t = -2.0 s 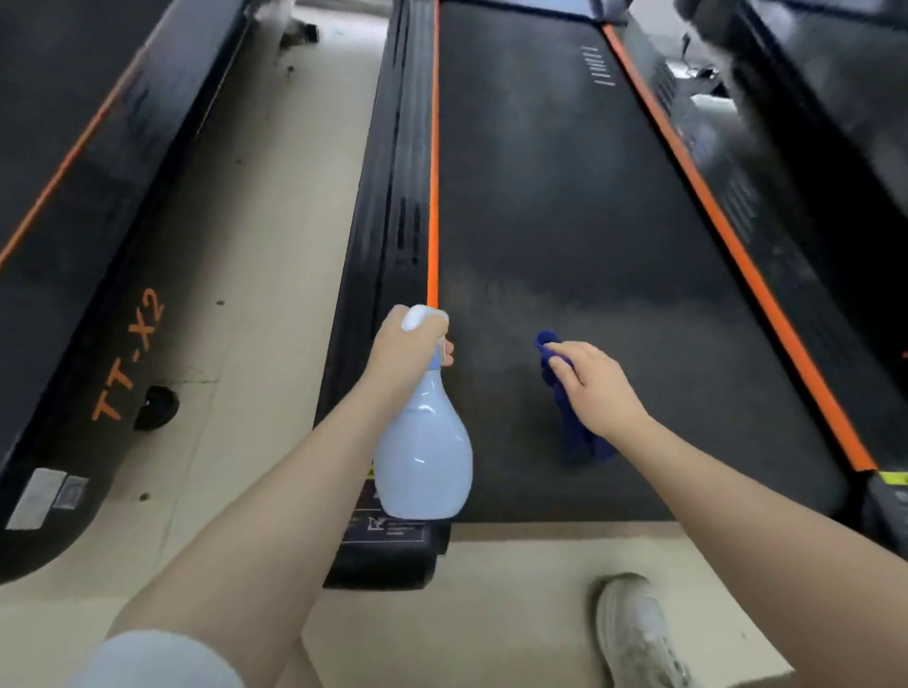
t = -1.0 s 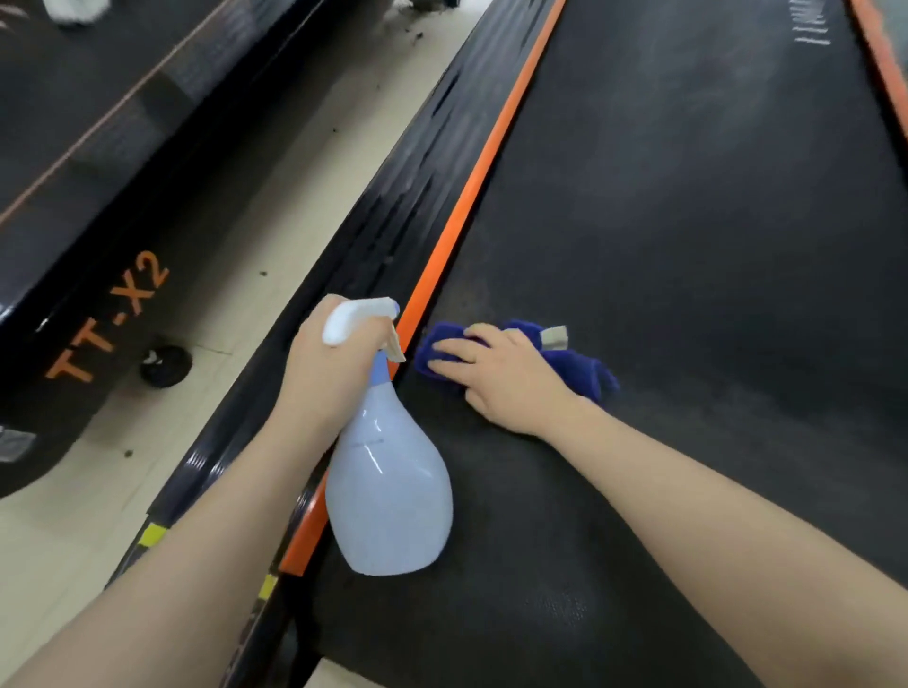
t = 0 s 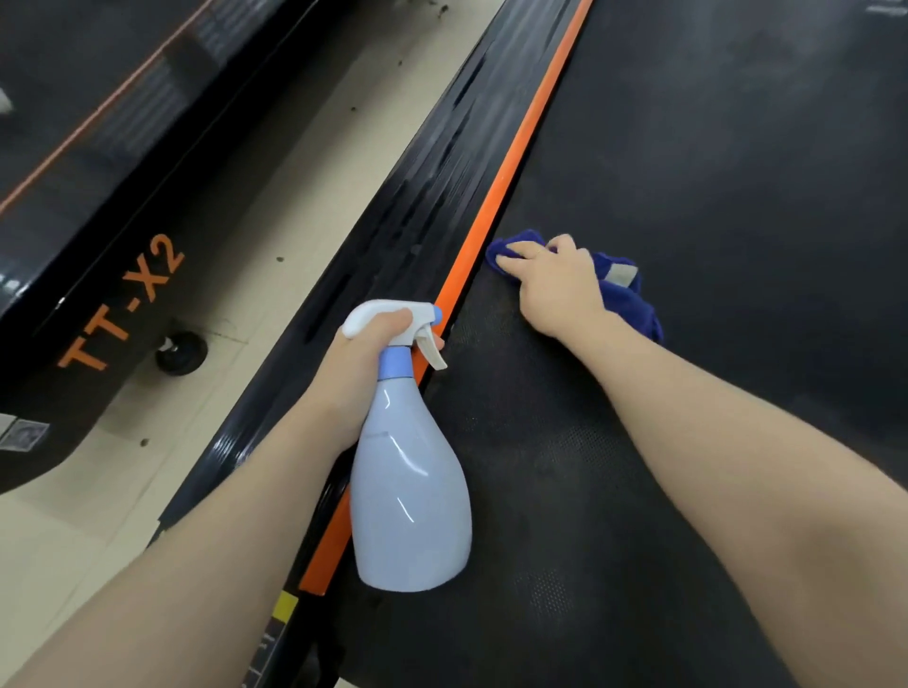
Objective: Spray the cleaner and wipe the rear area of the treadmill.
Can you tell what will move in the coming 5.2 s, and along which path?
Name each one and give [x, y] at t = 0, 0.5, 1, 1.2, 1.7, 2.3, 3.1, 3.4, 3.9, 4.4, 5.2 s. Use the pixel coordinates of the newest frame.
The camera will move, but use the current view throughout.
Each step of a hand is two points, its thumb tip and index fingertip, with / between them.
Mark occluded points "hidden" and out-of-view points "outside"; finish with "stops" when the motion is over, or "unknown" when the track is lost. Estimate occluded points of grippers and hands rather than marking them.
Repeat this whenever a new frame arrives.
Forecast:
translucent white spray bottle: [406, 457] [407, 460] [409, 459] [410, 458] [412, 451] [419, 463] [583, 594] [558, 567] [512, 530] [537, 541] [611, 528]
dark blue cloth: [582, 284] [564, 309] [556, 365] [569, 315] [580, 362] [605, 483] [837, 565] [811, 517] [721, 448] [732, 510] [840, 521]
left hand: [423, 314]/[427, 323] [425, 313]/[430, 317] [410, 315]/[422, 320] [408, 313]/[422, 318] [414, 319]/[438, 321] [431, 320]/[451, 312] [692, 464]/[670, 452] [627, 421]/[610, 413] [594, 376]/[575, 372] [627, 393]/[616, 382] [755, 410]/[707, 396]
right hand: [528, 273]/[496, 253] [501, 314]/[467, 291] [500, 390]/[458, 386] [510, 301]/[478, 275] [516, 368]/[479, 332] [552, 511]/[493, 489] [885, 504]/[813, 439] [830, 448]/[803, 395] [651, 436]/[606, 395] [683, 524]/[615, 493] [770, 523]/[706, 484]

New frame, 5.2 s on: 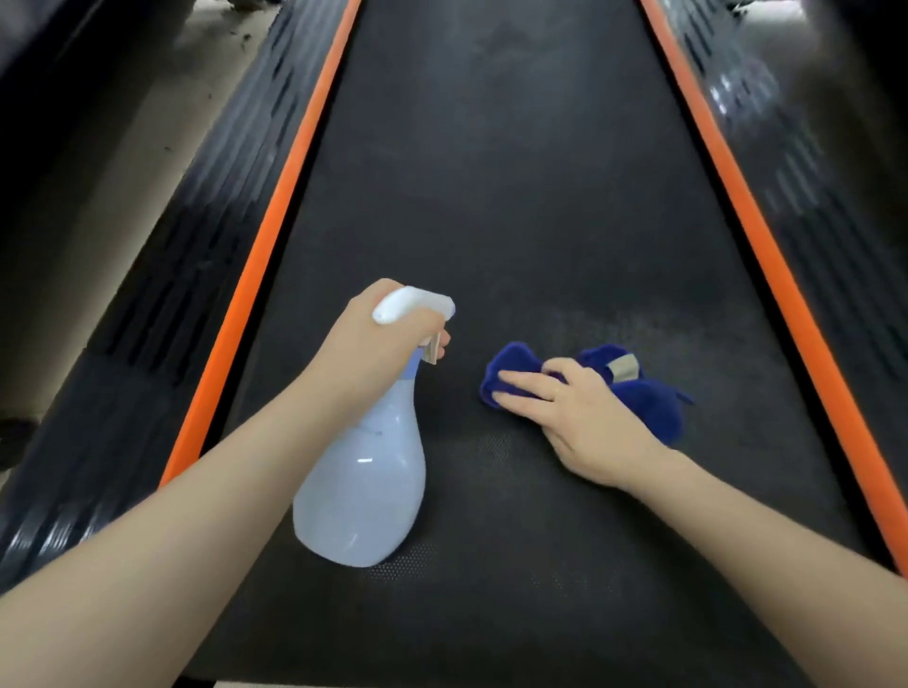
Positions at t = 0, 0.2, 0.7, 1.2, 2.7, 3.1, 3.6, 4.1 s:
translucent white spray bottle: [377, 445] [417, 426] [438, 423] [455, 437] [680, 471] [623, 418] [612, 406] [631, 415]
dark blue cloth: [589, 390] [622, 311] [636, 326] [640, 356] outside [725, 356] [711, 320] [732, 325]
left hand: [447, 315]/[442, 319] [479, 296]/[472, 301] [493, 296]/[497, 298] [519, 315]/[518, 311] [754, 349]/[735, 370] [690, 282]/[651, 312] [659, 269]/[647, 274] [684, 291]/[678, 294]
right hand: [544, 409]/[502, 396] [578, 300]/[546, 281] [588, 326]/[553, 302] [601, 371]/[557, 352] outside [692, 347]/[645, 325] [665, 301]/[634, 268] [697, 308]/[673, 282]

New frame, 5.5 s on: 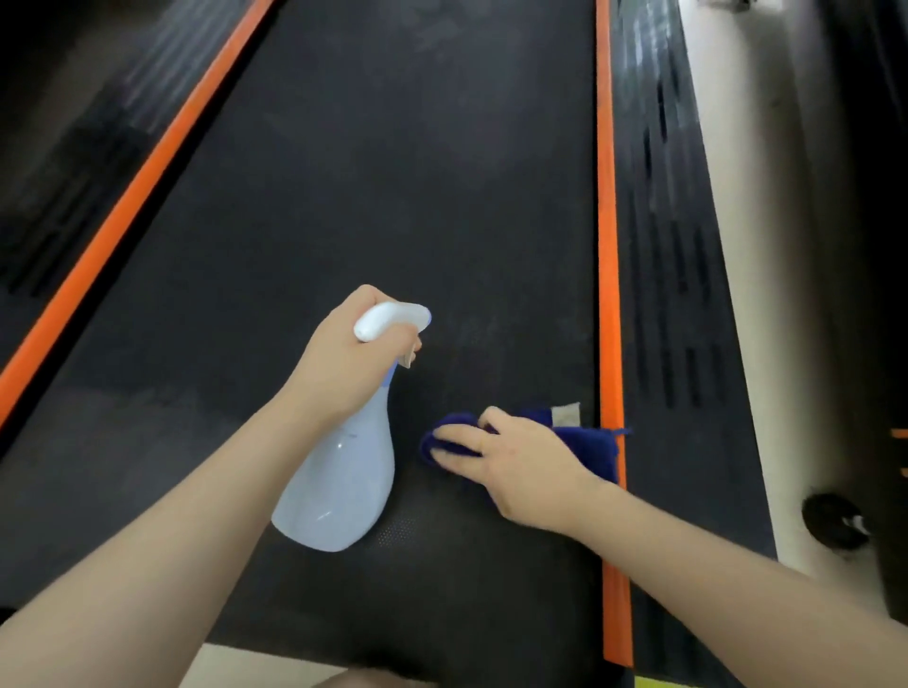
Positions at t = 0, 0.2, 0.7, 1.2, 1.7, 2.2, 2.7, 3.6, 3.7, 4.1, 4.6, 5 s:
translucent white spray bottle: [352, 445] [336, 475] [327, 525] [294, 587] [277, 612] [522, 678] [497, 552] [379, 616] [308, 667] outside outside outside
dark blue cloth: [525, 443] [569, 388] [553, 435] [525, 528] [475, 592] outside [673, 564] [664, 617] [570, 631] [214, 576] [192, 448] [144, 430]
left hand: [411, 324]/[413, 321] [404, 352]/[405, 348] [418, 402]/[410, 402] [391, 460]/[386, 459] [353, 472]/[349, 473] [697, 600]/[665, 582] [638, 471]/[613, 454] [496, 496]/[486, 499] [425, 542]/[414, 537] outside outside outside
right hand: [489, 484]/[440, 459] [527, 371]/[499, 335] [509, 413]/[493, 364] [465, 498]/[458, 438] [414, 563]/[396, 504] outside/[886, 676] [617, 593]/[588, 554] [597, 620]/[585, 614] [530, 555]/[519, 550] [184, 523]/[200, 478] [198, 380]/[184, 367] [79, 434]/[91, 378]

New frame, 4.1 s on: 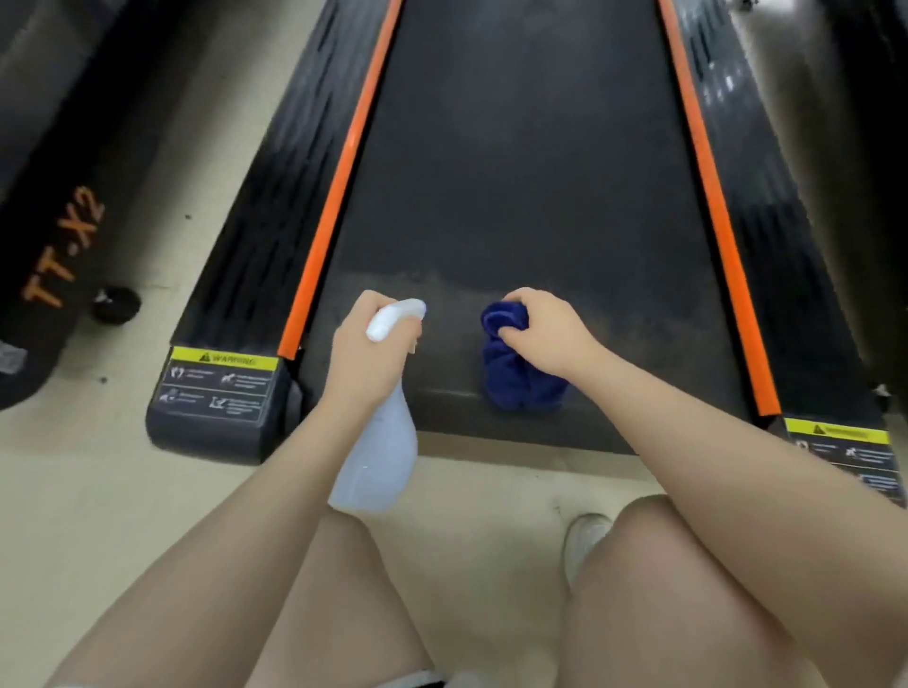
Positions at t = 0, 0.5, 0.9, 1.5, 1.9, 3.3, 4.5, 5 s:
translucent white spray bottle: [383, 428] [356, 411] [322, 392] [313, 396] [297, 419] [299, 429] [315, 433] [313, 454]
dark blue cloth: [519, 360] [475, 293] [416, 295] [391, 277] [377, 287] [396, 311] [407, 315] [414, 272]
left hand: [414, 314]/[408, 324] [367, 304]/[358, 312] [320, 283]/[304, 277] [288, 307]/[291, 309] [280, 330]/[285, 326] [284, 353]/[281, 342] [312, 362]/[313, 343] [307, 356]/[280, 332]
right hand: [505, 323]/[499, 302] [486, 243]/[471, 236] [372, 297]/[370, 261] [372, 303]/[361, 289] [342, 305]/[335, 300] [343, 317]/[354, 306] [353, 305]/[363, 300] [363, 266]/[365, 254]

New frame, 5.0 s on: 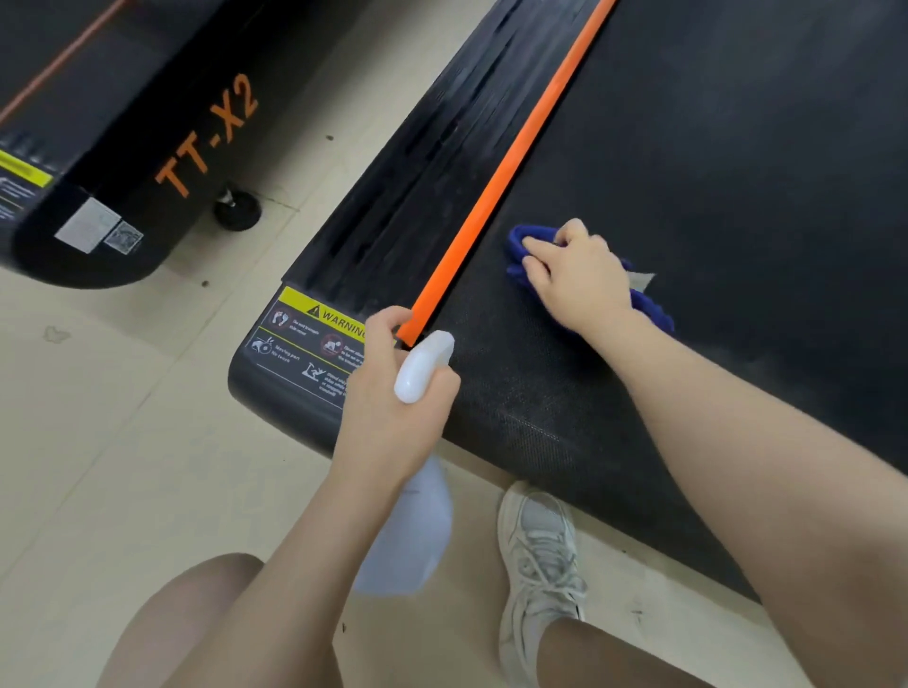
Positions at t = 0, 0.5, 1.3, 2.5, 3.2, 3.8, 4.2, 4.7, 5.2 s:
translucent white spray bottle: [411, 489] [383, 471] [393, 469] [514, 523] [635, 562] [584, 471] [579, 464] [581, 470] [570, 501]
dark blue cloth: [586, 279] [537, 303] [533, 336] [694, 365] [795, 430] [712, 374] [708, 354] [681, 433] [729, 413]
left hand: [440, 355]/[418, 314] [406, 347]/[388, 306] [404, 360]/[397, 331] [567, 414]/[554, 400] [726, 437]/[690, 416] [622, 355]/[605, 339] [611, 346]/[592, 330] [617, 349]/[598, 340] [597, 389]/[586, 378]
right hand: [526, 253]/[529, 238] [469, 287]/[475, 278] [476, 338]/[477, 334] [653, 328]/[648, 318] [810, 378]/[776, 347] [647, 362]/[645, 356] [641, 327]/[649, 330] [603, 438]/[593, 424] [668, 404]/[652, 391]

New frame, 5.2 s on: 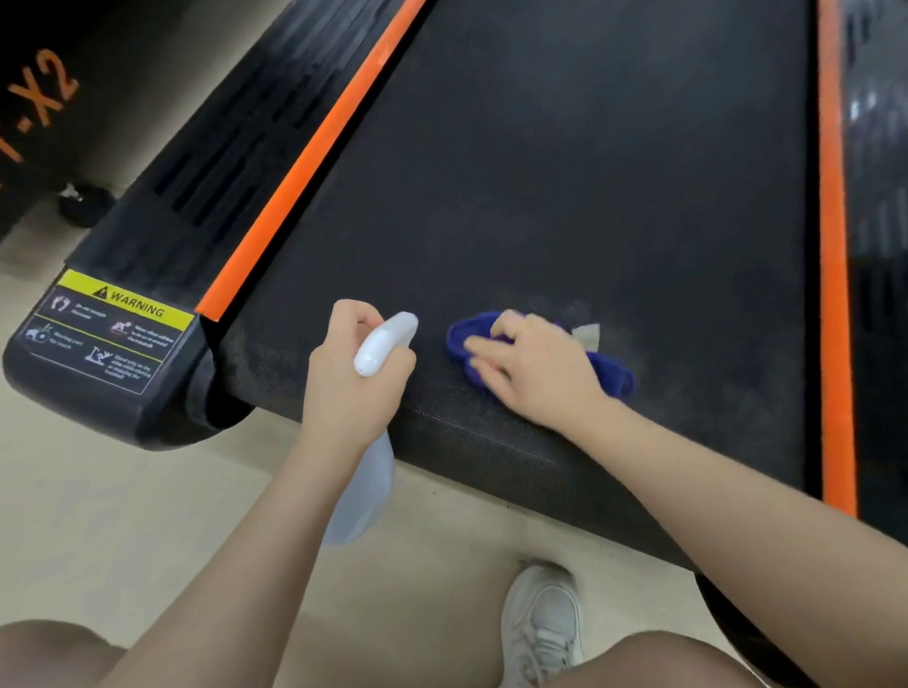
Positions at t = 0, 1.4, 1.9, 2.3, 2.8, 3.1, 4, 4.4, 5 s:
translucent white spray bottle: [369, 454] [503, 463] [568, 471] [587, 474] [586, 501] [669, 525] [695, 409] [678, 401] [559, 455]
dark blue cloth: [538, 356] [662, 348] [747, 387] [763, 384] [776, 408] [905, 504] [829, 339] [838, 348] [749, 427]
left hand: [394, 343]/[379, 332] [560, 344]/[543, 344] [628, 358]/[612, 346] [640, 362]/[628, 349] [671, 405]/[653, 392] [790, 437]/[757, 423] [782, 309]/[770, 269] [746, 296]/[740, 257] [629, 359]/[625, 305]
right hand: [478, 353]/[476, 344] [607, 316]/[606, 306] [699, 348]/[698, 343] [722, 339]/[721, 334] [739, 371]/[724, 357] [894, 460]/[882, 430] [781, 311]/[780, 301] [789, 318]/[786, 312] [684, 386]/[698, 362]

